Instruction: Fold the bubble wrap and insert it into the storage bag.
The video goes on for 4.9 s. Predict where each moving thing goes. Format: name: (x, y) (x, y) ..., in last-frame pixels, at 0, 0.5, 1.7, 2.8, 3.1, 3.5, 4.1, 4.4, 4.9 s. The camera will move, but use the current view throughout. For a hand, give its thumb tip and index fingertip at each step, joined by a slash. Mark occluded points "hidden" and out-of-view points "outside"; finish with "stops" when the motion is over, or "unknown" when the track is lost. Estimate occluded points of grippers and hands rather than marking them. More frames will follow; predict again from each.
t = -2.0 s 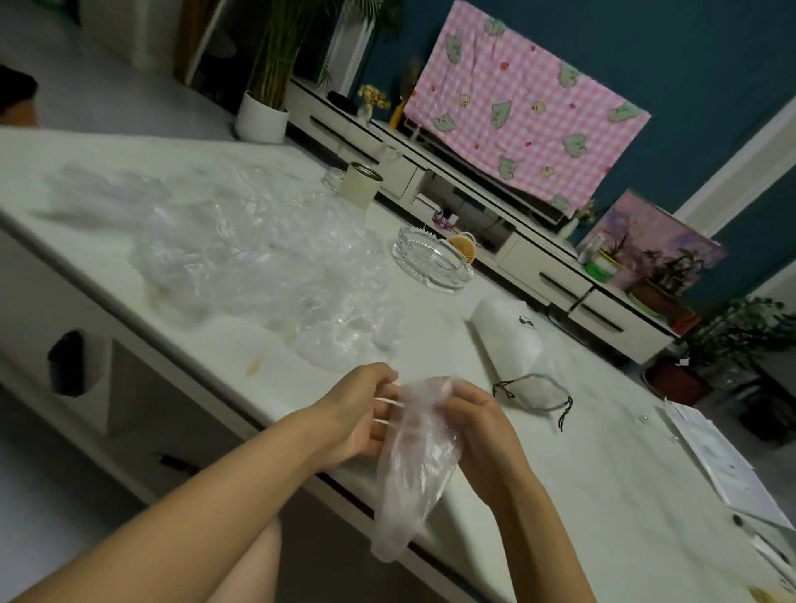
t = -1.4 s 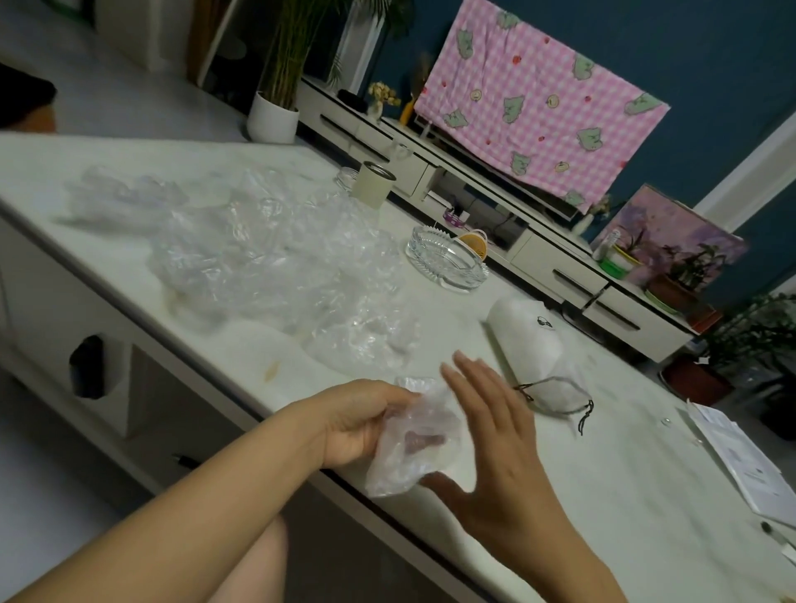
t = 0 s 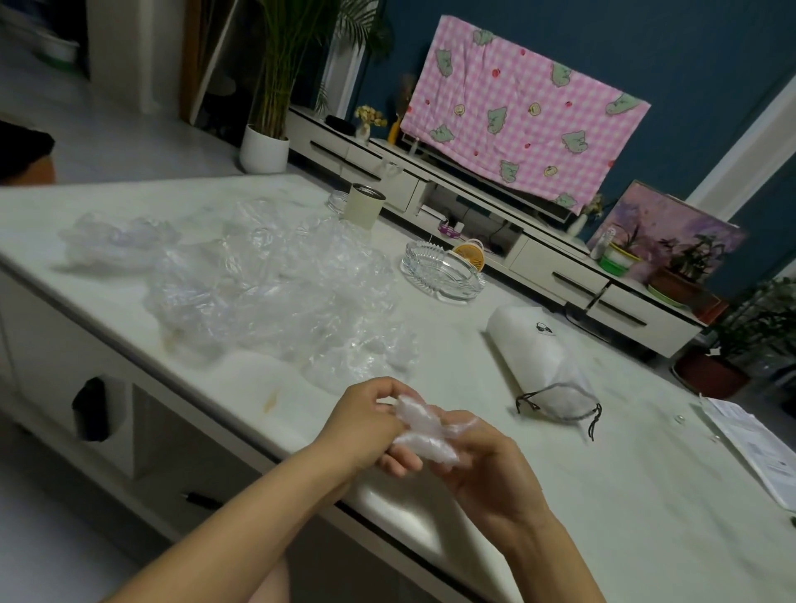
clear plastic wrap piece: (425, 431) (454, 459) (579, 426) hidden hidden hidden hidden hidden hidden
clear plastic wrap piece: (358, 358) (358, 358) (358, 358) (358, 358) (349, 356) (454, 453) (422, 435) (415, 442) (434, 455)
white drawstring storage bag: (542, 363) (542, 363) (542, 363) (524, 351) (542, 372) stops
left hand: (399, 423)/(423, 413) (426, 437)/(447, 441) (482, 411)/(488, 419) (466, 395)/(469, 361) (373, 387)/(379, 369) (412, 401)/(446, 394) (449, 474)/(416, 392) (451, 484)/(407, 389) (424, 444)/(413, 427)
right hand: (444, 442)/(445, 436) (433, 463)/(428, 445) (573, 430)/(592, 414) (517, 377)/(517, 362) (502, 398)/(498, 370) (451, 425)/(467, 407) (464, 407)/(448, 384) (422, 433)/(426, 393) (445, 505)/(443, 490)

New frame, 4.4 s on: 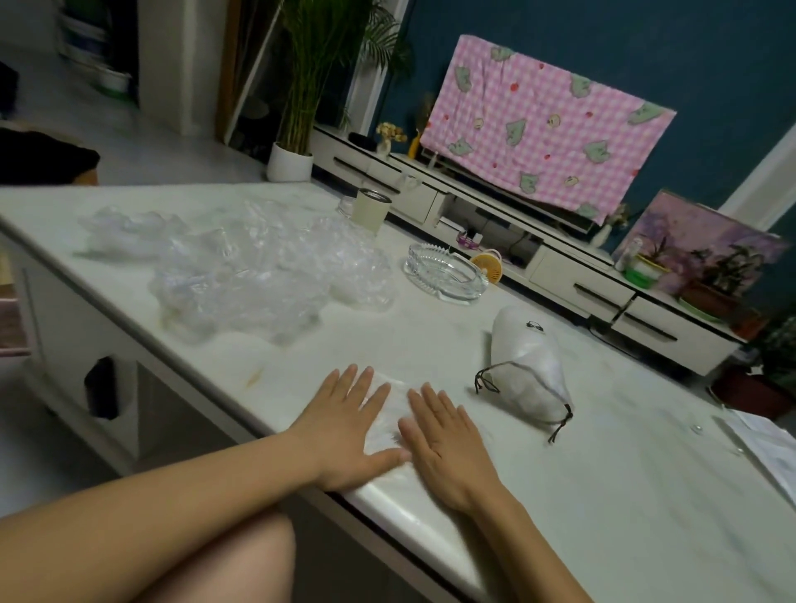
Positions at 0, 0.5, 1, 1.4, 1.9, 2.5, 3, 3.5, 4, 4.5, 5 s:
clear plastic wrap piece: (393, 425) (404, 433) (413, 401) (411, 406) (422, 451) (371, 494) (344, 515) (345, 471) (400, 443) (393, 449) (398, 490)
left hand: (419, 462)/(391, 375) (391, 419)/(392, 411) (384, 358)/(365, 385) (381, 358)/(358, 341) (412, 362)/(372, 362) (412, 426)/(406, 445) (394, 451)/(407, 466) (375, 447)/(373, 459) (418, 468)/(417, 463) (386, 446)/(400, 443) (376, 454)/(408, 474)
right hand: (402, 418)/(411, 382) (415, 485)/(414, 470) (466, 390)/(464, 425) (464, 392)/(480, 421) (450, 382)/(458, 354) (406, 426)/(405, 427) (409, 458)/(384, 452) (338, 495)/(335, 479) (395, 449)/(392, 477) (393, 463)/(394, 442) (396, 453)/(411, 465)

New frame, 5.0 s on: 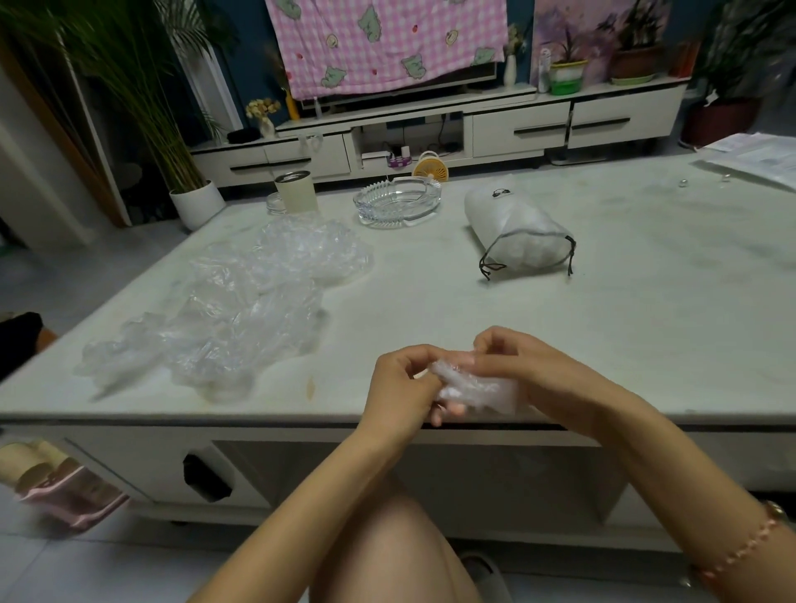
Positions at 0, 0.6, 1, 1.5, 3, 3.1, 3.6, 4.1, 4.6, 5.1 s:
clear plastic wrap piece: (474, 387) (474, 376) (506, 339) (528, 252) hidden hidden hidden hidden hidden hidden
clear plastic wrap piece: hidden hidden hidden hidden (399, 197) (452, 247) (501, 339) (523, 344) (508, 349) (481, 345)
left hand: (441, 375)/(473, 371) (457, 361)/(467, 342) (497, 354)/(518, 334) (495, 253)/(481, 250) (394, 210)/(390, 212) (449, 266)/(454, 258) (502, 334)/(489, 305) (519, 340)/(479, 300) (497, 353)/(442, 325) (471, 335)/(455, 301)
right hand: (454, 363)/(472, 364) (481, 392)/(479, 386) (516, 340)/(496, 338) (525, 248)/(528, 238) (514, 211)/(499, 210) (531, 193)/(521, 189) (488, 331)/(510, 332) (563, 274)/(545, 259) (574, 322)/(553, 312) (479, 341)/(472, 304)

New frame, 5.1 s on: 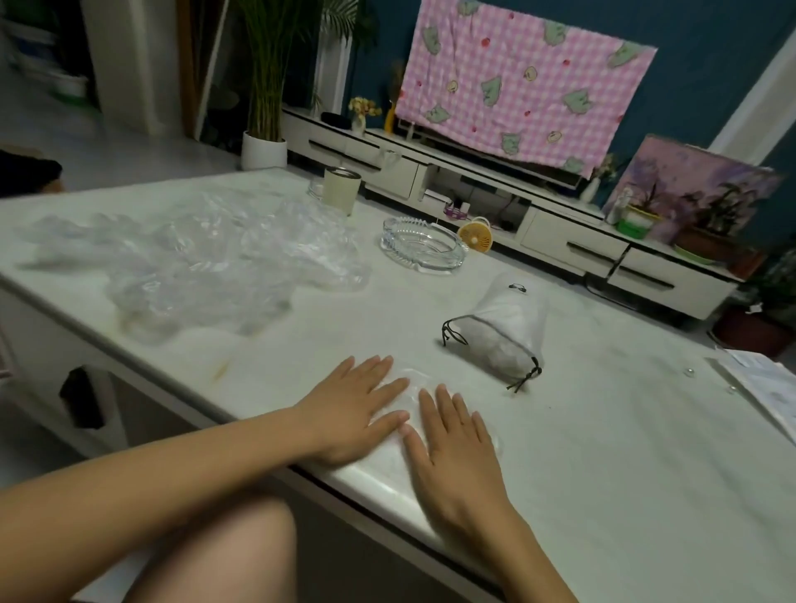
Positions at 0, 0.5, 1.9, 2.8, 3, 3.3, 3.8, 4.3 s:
clear plastic wrap piece: (410, 423) (398, 432) (394, 416) (323, 408) (319, 418) (308, 402) (327, 354) (350, 341)
left hand: (406, 408)/(412, 365) (362, 415)/(369, 409) (383, 345)/(353, 341) (348, 346)/(356, 354) (323, 335)/(345, 347) (330, 362)/(355, 369) (331, 337)/(343, 346) (355, 350)/(363, 350)
right hand: (409, 418)/(426, 378) (406, 477)/(413, 468) (454, 388)/(462, 371) (333, 360)/(329, 340) (360, 370)/(335, 352) (365, 360)/(331, 341) (319, 381)/(304, 367) (347, 349)/(351, 363)

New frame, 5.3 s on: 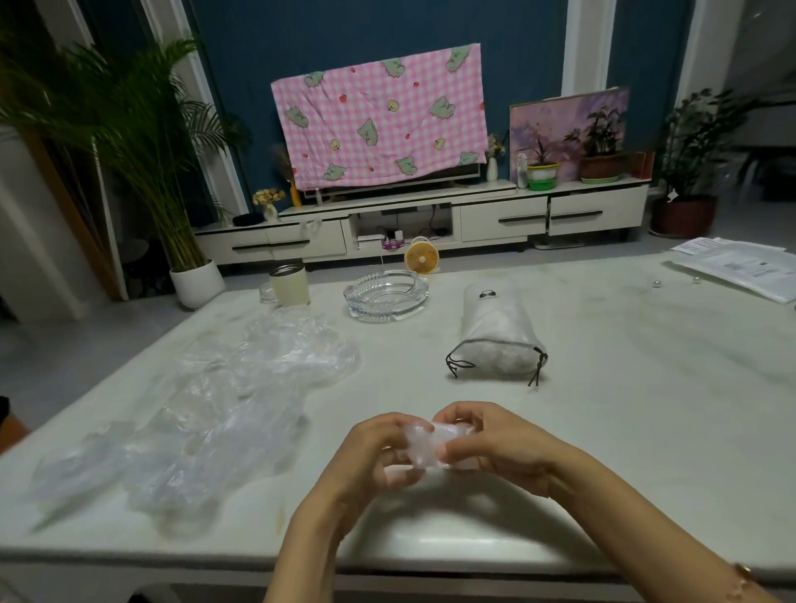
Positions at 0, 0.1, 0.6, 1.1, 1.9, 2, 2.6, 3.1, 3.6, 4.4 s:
clear plastic wrap piece: (437, 444) (443, 439) (461, 436) (497, 361) hidden hidden hidden hidden hidden hidden
clear plastic wrap piece: hidden hidden hidden hidden hidden hidden hidden (352, 362) (475, 412) (514, 445)
white drawstring storage bag: (496, 332) (496, 332) (496, 332) (498, 320) (520, 334) (512, 341) (501, 328) stops
left hand: (424, 442)/(437, 439) (439, 432)/(432, 434) (455, 425)/(461, 411) (461, 344)/(451, 326) (540, 367)/(536, 364) (506, 353)/(490, 353) (373, 372)/(376, 344) (378, 364)/(384, 356) (474, 357)/(465, 338) (514, 450)/(504, 448)
right hand: (436, 467)/(427, 439) (441, 461)/(435, 433) (464, 448)/(469, 431) (504, 369)/(499, 358) (551, 343)/(551, 341) (549, 367)/(541, 346) (522, 344)/(511, 328) (517, 362)/(500, 362) (483, 404)/(482, 398) (519, 429)/(499, 413)

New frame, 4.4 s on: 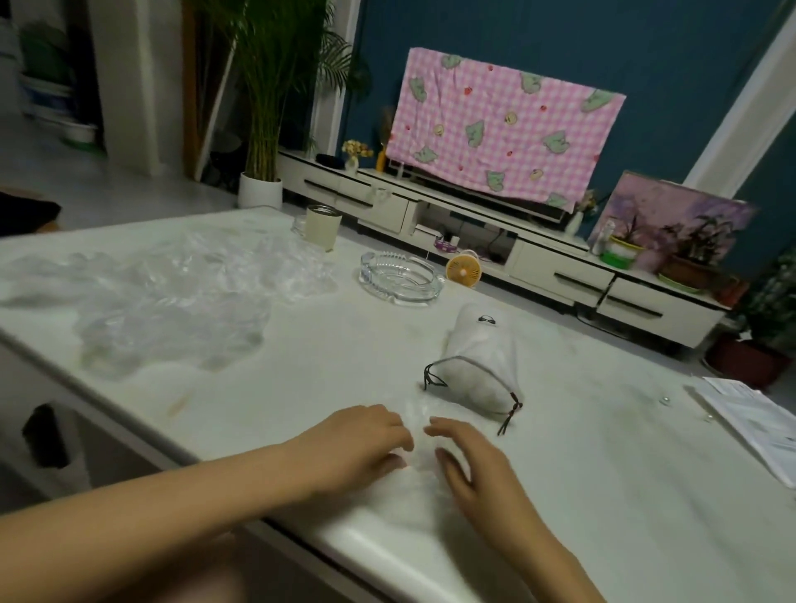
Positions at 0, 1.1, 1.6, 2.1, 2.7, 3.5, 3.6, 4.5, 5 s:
clear plastic wrap piece: (417, 460) (408, 439) (415, 449) (355, 475) (345, 460) (341, 479) (338, 480) (320, 458) (341, 414)
left hand: (410, 463)/(408, 459) (369, 400)/(350, 423) (361, 398)/(331, 407) (351, 411)/(320, 420) (329, 392)/(314, 385) (360, 404)/(355, 406) (360, 405)/(357, 400) (337, 435)/(341, 437) (338, 423)/(349, 414)
right hand: (428, 448)/(421, 424) (458, 427)/(474, 463) (498, 437)/(506, 437) (378, 437)/(383, 418) (384, 448)/(405, 441) (357, 414)/(360, 411) (364, 411)/(358, 400) (421, 439)/(403, 357) (328, 458)/(326, 459)

